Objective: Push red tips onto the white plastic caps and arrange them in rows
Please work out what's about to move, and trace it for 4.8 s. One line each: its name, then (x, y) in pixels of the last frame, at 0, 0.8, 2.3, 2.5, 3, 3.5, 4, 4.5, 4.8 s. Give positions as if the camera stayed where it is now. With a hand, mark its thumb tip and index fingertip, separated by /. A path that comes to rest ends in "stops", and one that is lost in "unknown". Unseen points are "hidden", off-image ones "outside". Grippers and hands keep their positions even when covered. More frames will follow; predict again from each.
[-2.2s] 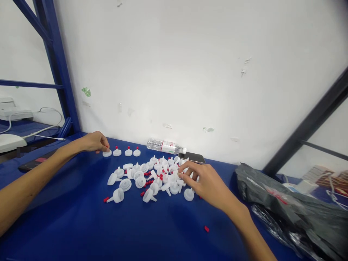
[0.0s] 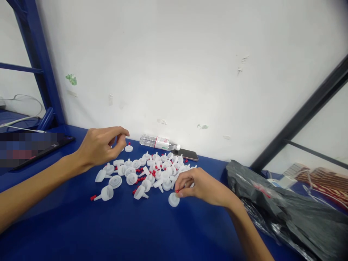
white plastic nozzle cap: (174, 199) (169, 202) (166, 195) (170, 179) (165, 189) (166, 188) (154, 159) (75, 147) (83, 149)
small red tip: (177, 191) (170, 194) (159, 186) (154, 172) (160, 176) (163, 178) (148, 151) hidden hidden
left hand: (123, 136)/(127, 137) (133, 152)/(140, 155) (155, 188)/(158, 191) (154, 175)/(154, 176) (158, 177)/(161, 181) (159, 180)/(164, 182) (150, 153)/(150, 151) (82, 137)/(79, 140) (99, 141)/(85, 147)
right hand: (177, 197)/(178, 196) (166, 204)/(168, 198) (162, 194)/(166, 193) (169, 173)/(172, 177) (158, 188)/(163, 180) (158, 185)/(164, 179) (167, 166)/(163, 166) (171, 160)/(164, 167) (168, 162)/(162, 172)

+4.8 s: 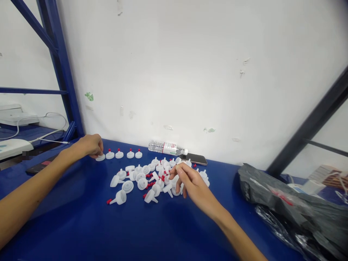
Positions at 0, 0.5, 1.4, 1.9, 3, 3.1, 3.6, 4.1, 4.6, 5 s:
white plastic nozzle cap: (100, 157) (106, 155) stops
white plastic nozzle cap: hidden (176, 190) (165, 196) (163, 220) (156, 211) (157, 210) (159, 194) (156, 189) (114, 159) (101, 162)
small red tip: (109, 202) (109, 202) (109, 202) (109, 202) (151, 187) (156, 192) (159, 182) (162, 178) hidden hidden
left hand: (113, 149)/(101, 154) (114, 152)/(110, 151) (128, 153)/(123, 158) (104, 204)/(113, 202) (154, 189)/(151, 189) (159, 194)/(155, 195) (161, 186)/(159, 187) (163, 178)/(161, 179) (121, 157)/(119, 157) (109, 158)/(107, 157)
right hand: (175, 166)/(170, 176) (182, 161)/(178, 171) (162, 194)/(164, 197) (158, 206)/(162, 214) (151, 218)/(151, 213) (151, 216)/(151, 211) (154, 199)/(155, 179) (158, 187)/(160, 171) (170, 172)/(165, 168) (169, 174)/(164, 172)

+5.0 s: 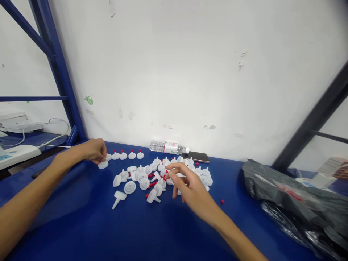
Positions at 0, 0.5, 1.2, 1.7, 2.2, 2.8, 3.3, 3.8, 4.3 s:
white plastic nozzle cap: (152, 196) (152, 196) (164, 194) (166, 186) (169, 179) (170, 179) (169, 180) (164, 180) (124, 162)
small red tip: (147, 196) (147, 196) (150, 197) (152, 197) (155, 188) (159, 174) (163, 174) (162, 171) hidden
left hand: (111, 160)/(108, 159) (112, 158)/(106, 157) (147, 195)/(148, 196) (147, 198)/(149, 201) (151, 196)/(152, 200) (162, 176)/(161, 177) (164, 175)/(165, 177) (163, 173)/(165, 171) (126, 157)/(126, 159)
right hand: (169, 173)/(164, 171) (157, 198)/(152, 186) (162, 199)/(168, 199) (159, 189)/(168, 190) (165, 178)/(163, 170) (164, 180)/(169, 175) (162, 181)/(169, 176) (164, 174)/(166, 173) (174, 166)/(169, 168)

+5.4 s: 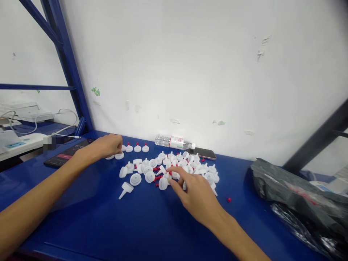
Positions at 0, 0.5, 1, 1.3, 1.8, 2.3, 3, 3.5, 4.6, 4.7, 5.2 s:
white plastic nozzle cap: (163, 183) (164, 190) (176, 174) (175, 175) (180, 170) (180, 167) (174, 173) (129, 148) (131, 154) stops
small red tip: (157, 186) (157, 186) (161, 177) (163, 173) (167, 164) (167, 167) (170, 168) hidden hidden hidden hidden
white plastic nozzle cap: hidden hidden (167, 178) (167, 178) (167, 178) (167, 178) (167, 178) (167, 178) (166, 180) (166, 186) (167, 186)
right hand: (170, 179)/(166, 173) (162, 195)/(162, 182) (174, 178)/(178, 172) (174, 181)/(175, 171) (175, 168)/(176, 161) (178, 165)/(178, 163) (175, 165)/(173, 175) (180, 160)/(173, 167) (169, 181)/(165, 175) (168, 182)/(166, 179) (170, 183)/(169, 185)

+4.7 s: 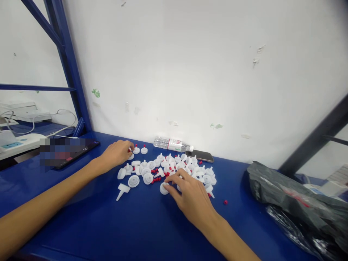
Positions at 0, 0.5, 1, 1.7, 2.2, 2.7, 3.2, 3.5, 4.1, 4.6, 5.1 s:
white plastic nozzle cap: (164, 188) (165, 188) (173, 182) (172, 184) (172, 186) (172, 181) (168, 167) (144, 150) (137, 155) stops
small red tip: hidden (155, 181) (154, 184) (165, 176) (169, 178) (167, 177) hidden hidden hidden hidden hidden
left hand: (133, 154)/(132, 151) (153, 158)/(152, 160) (150, 181)/(153, 183) (162, 176)/(164, 178) (165, 183)/(170, 185) (166, 179)/(170, 181) (160, 164)/(162, 165) (143, 147)/(143, 148) (139, 151)/(139, 155) (138, 151)/(138, 155) (138, 151)/(140, 150)
right hand: (166, 185)/(164, 182) (168, 185)/(167, 187) (173, 179)/(174, 181) (171, 180)/(169, 177) (168, 186)/(167, 175) (169, 188)/(167, 170) (169, 180)/(172, 160) (174, 176)/(172, 162) (174, 176)/(170, 163) (178, 177)/(170, 173) (178, 179)/(173, 171)

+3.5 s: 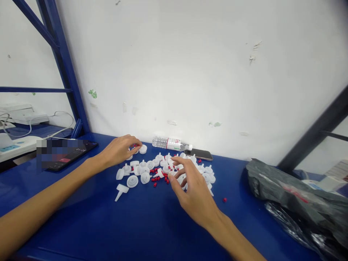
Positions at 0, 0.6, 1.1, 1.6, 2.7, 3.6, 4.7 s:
white plastic nozzle cap: (142, 149) (136, 155) (134, 156) stops
white plastic nozzle cap: hidden hidden hidden (172, 175) (170, 188) (165, 197) (172, 183)
small red tip: (155, 185) (155, 185) (155, 185) (155, 185) (155, 185) (155, 184) (164, 179)
left hand: (141, 147)/(141, 148) (138, 151)/(137, 155) (137, 151)/(137, 155) (136, 151)/(139, 150) (134, 151)/(136, 154) (152, 185)/(156, 185) (163, 183)/(168, 183)
right hand: (172, 175)/(170, 161) (173, 175)/(169, 162) (177, 176)/(169, 172) (177, 178)/(171, 170) (176, 180)/(172, 182) (167, 192)/(166, 192) (163, 190)/(168, 179)

